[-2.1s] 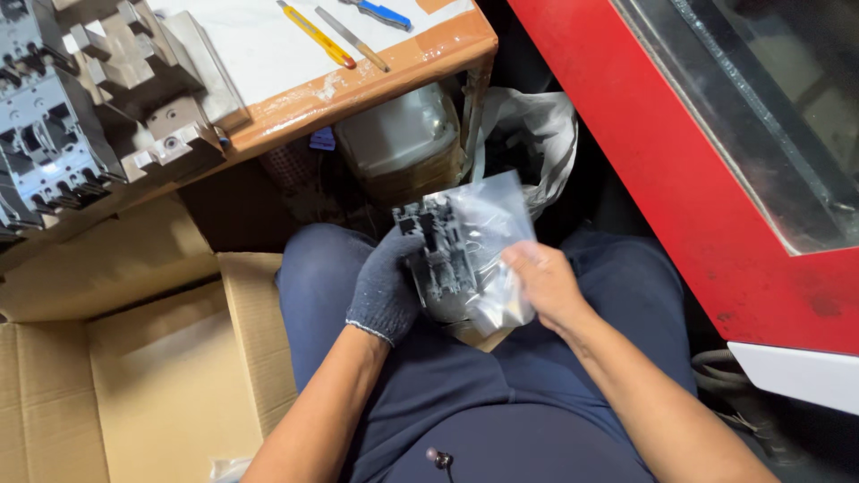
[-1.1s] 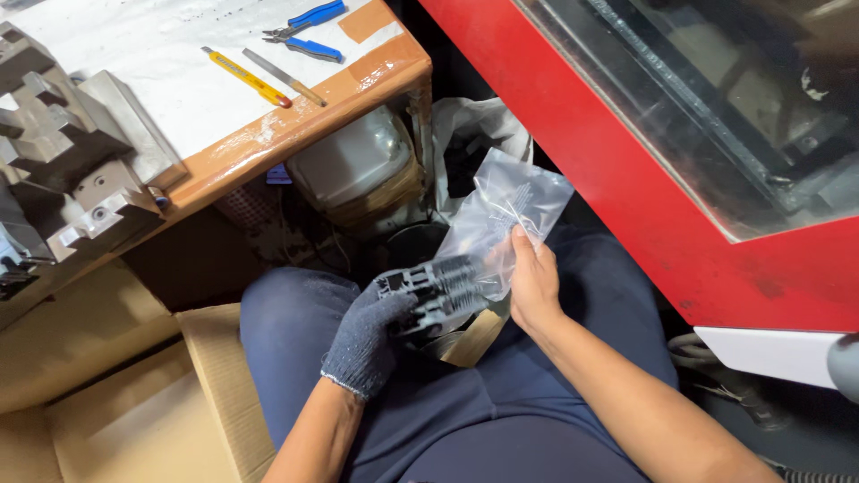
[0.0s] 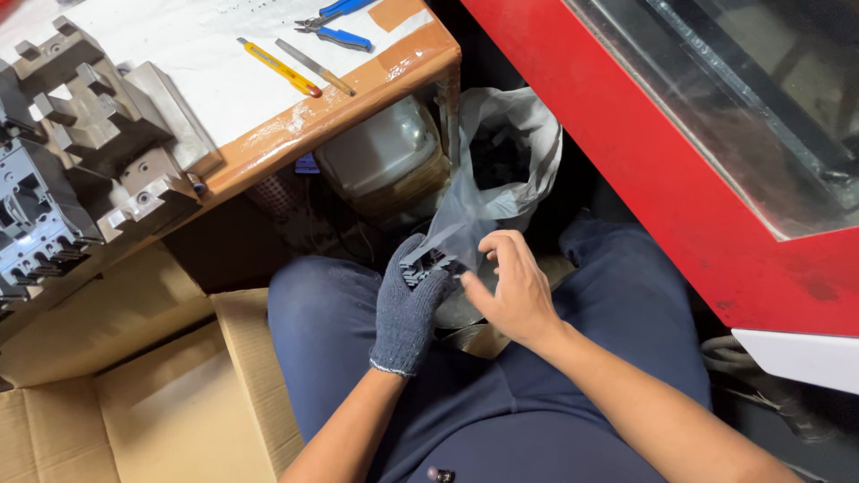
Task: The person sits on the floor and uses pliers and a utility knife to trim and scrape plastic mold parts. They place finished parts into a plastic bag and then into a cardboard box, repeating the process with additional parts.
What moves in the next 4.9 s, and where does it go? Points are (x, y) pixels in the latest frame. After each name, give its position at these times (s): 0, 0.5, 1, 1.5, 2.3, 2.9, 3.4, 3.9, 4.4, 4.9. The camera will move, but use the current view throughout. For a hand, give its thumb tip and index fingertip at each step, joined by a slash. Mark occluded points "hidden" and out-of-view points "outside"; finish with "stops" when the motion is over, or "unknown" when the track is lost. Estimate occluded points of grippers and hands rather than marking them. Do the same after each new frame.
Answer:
grey molded plastic housing: (432, 266) (449, 270) (475, 288) (475, 328) (298, 360) (280, 473) (238, 475) stops
clear plastic bag: (456, 225) (466, 232) (477, 286) (475, 321) (301, 353) (280, 472) (238, 473) stops
left hand: (440, 274)/(423, 239) (461, 276)/(433, 243) (500, 305)/(481, 252) (434, 270)/(447, 251) (350, 351)/(335, 316) (270, 430)/(281, 409) (444, 246)/(455, 212) (492, 130)/(504, 99) (438, 138)/(449, 114) (408, 204)/(418, 204)
right hand: (469, 277)/(485, 245) (471, 271)/(486, 278) (494, 285)/(503, 283) (491, 278)/(446, 304) (469, 321)/(453, 284) (480, 285)/(468, 268) (416, 168)/(423, 162) (378, 132)/(379, 108) (426, 101)/(425, 96) (485, 191)/(475, 201)

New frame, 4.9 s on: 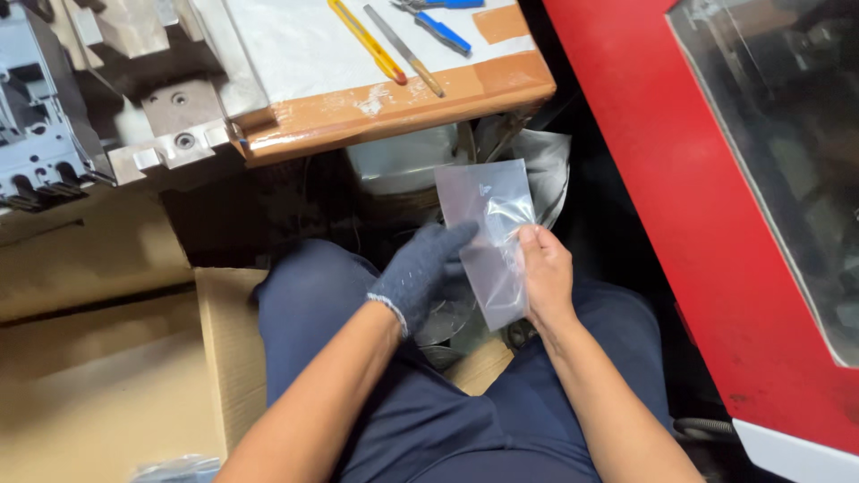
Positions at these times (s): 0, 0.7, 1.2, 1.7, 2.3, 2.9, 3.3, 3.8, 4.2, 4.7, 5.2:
grey molded plastic housing: outside outside outside outside (486, 349) (484, 379) (489, 379) (485, 362) (470, 348) (484, 350) (464, 334)
clear plastic bag: (489, 239) (528, 276) (521, 319) (566, 301) (537, 287) (564, 281) (576, 287) (570, 292) (586, 277) (538, 301) (488, 313)
left hand: (468, 227)/(465, 227) (456, 253)/(450, 225) outside outside (468, 365)/(477, 340) (457, 376)/(467, 366) (455, 380)/(470, 369) (472, 384)/(460, 339) (459, 375)/(448, 326) (473, 374)/(453, 307) (450, 347)/(438, 300)
right hand: (524, 230)/(508, 236) (538, 273)/(522, 276) (545, 297)/(521, 296) (549, 280)/(549, 302) (547, 278)/(526, 278) (575, 275)/(545, 279) (589, 284)/(552, 287) (569, 291)/(543, 290) (576, 294)/(558, 284) (529, 320)/(499, 315) (502, 338)/(514, 323)

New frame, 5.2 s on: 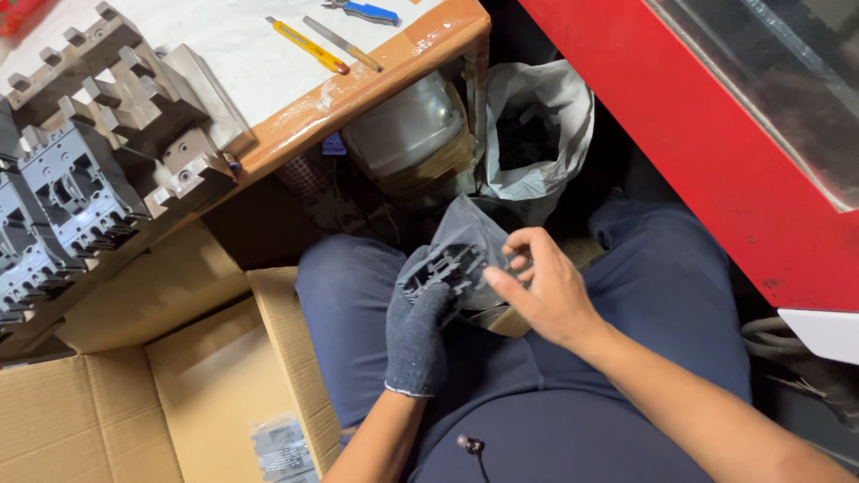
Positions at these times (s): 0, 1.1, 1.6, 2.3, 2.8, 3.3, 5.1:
grey molded plastic housing: (446, 274) (486, 308) (509, 324) (254, 315) (303, 398) (262, 384) (262, 384)
clear plastic bag: (456, 248) (486, 308) (508, 314) (266, 304) (308, 394) (259, 381) (259, 381)
red sliding machine door with window: (735, 121) (735, 121) (735, 121) (735, 121) (735, 121) (735, 121) outside
left hand: (438, 288)/(430, 251) (508, 317)/(489, 269) (447, 269)/(460, 240) (267, 329)/(250, 312) (294, 364)/(308, 352) (266, 306)/(251, 271) outside
right hand: (496, 273)/(513, 257) (505, 307)/(518, 303) (533, 298)/(471, 324) (533, 324)/(499, 285) unknown

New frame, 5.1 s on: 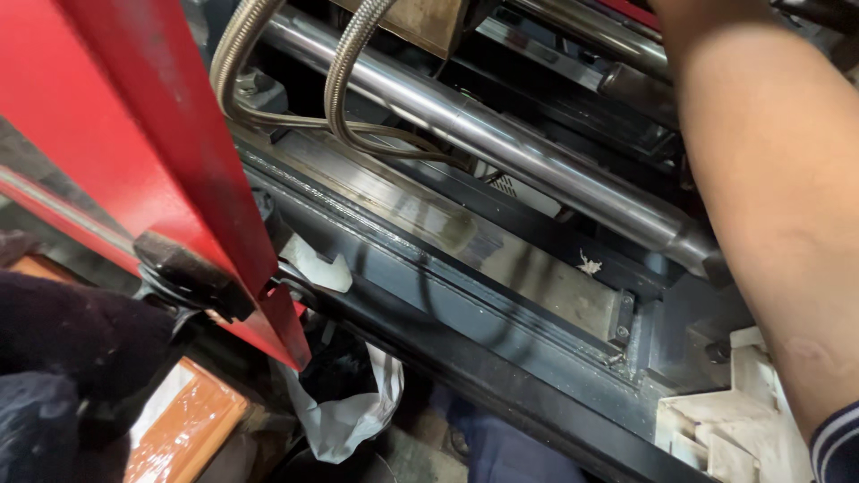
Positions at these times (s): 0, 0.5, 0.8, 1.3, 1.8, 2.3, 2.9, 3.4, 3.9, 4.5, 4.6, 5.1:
grey molded plastic housing: hidden outside (466, 454) outside outside outside outside outside outside outside outside outside
blue-handled cutting pliers: outside outside outside outside outside outside (36, 434) outside outside outside outside outside
red sliding machine door with window: (121, 141) outside outside (340, 126) (500, 416) stops
left hand: (127, 266)/(30, 183) (63, 336)/(12, 281) (203, 420)/(182, 354) outside outside outside outside outside outside outside outside outside
right hand: outside/(600, 8) outside (495, 477)/(490, 437) outside outside outside (74, 435)/(60, 375) outside outside outside outside outside

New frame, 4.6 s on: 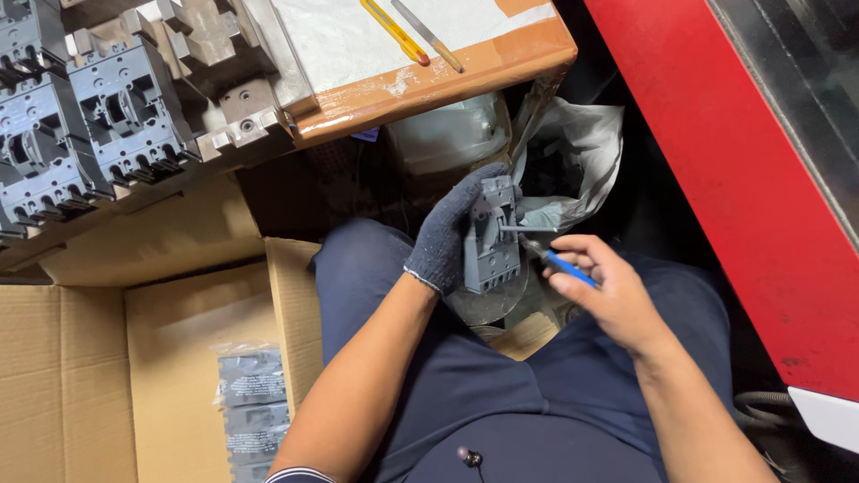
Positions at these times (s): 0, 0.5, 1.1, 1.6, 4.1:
grey molded plastic housing: (493, 233) (571, 302) (499, 213) (495, 218) (540, 200)
blue-handled cutting pliers: (560, 264) (604, 234) (567, 257) (556, 279) hidden
left hand: (477, 186)/(503, 170) (566, 260)/(586, 262) (486, 203)/(504, 206) (492, 215)/(509, 195) (545, 224)/(533, 199)
right hand: (561, 278)/(558, 245) (619, 235)/(597, 229) (550, 273)/(563, 242) (540, 299)/(559, 258) (425, 26)/(430, 23)

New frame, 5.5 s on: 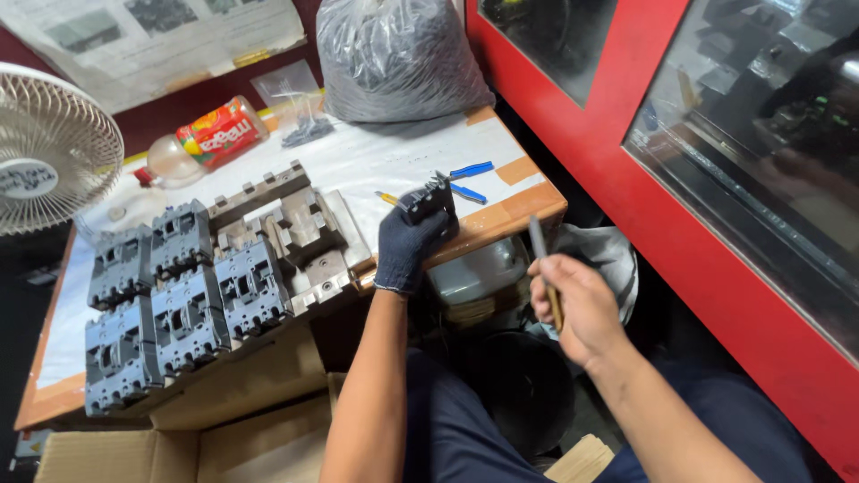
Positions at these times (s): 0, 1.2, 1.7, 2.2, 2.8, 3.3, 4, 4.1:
grey molded plastic housing: (428, 204) (425, 216) (431, 212) (434, 212) (523, 339) (519, 350) (418, 216) (417, 219)
flat metal file: (545, 268) (447, 224) (458, 255) (491, 289) (568, 269) (571, 288) (533, 278) (516, 287)
left hand: (443, 215)/(440, 198) (438, 230)/(436, 207) (440, 225)/(437, 199) (444, 225)/(441, 199) (518, 361)/(523, 341) (520, 387)/(502, 361) (430, 225)/(425, 198) (432, 233)/(429, 206)
right hand: (549, 262)/(535, 272) (448, 258)/(448, 271) (456, 254)/(453, 270) (496, 297)/(495, 312) (561, 284)/(556, 296) (565, 302)/(561, 316) (536, 293)/(526, 306) (523, 296)/(512, 312)

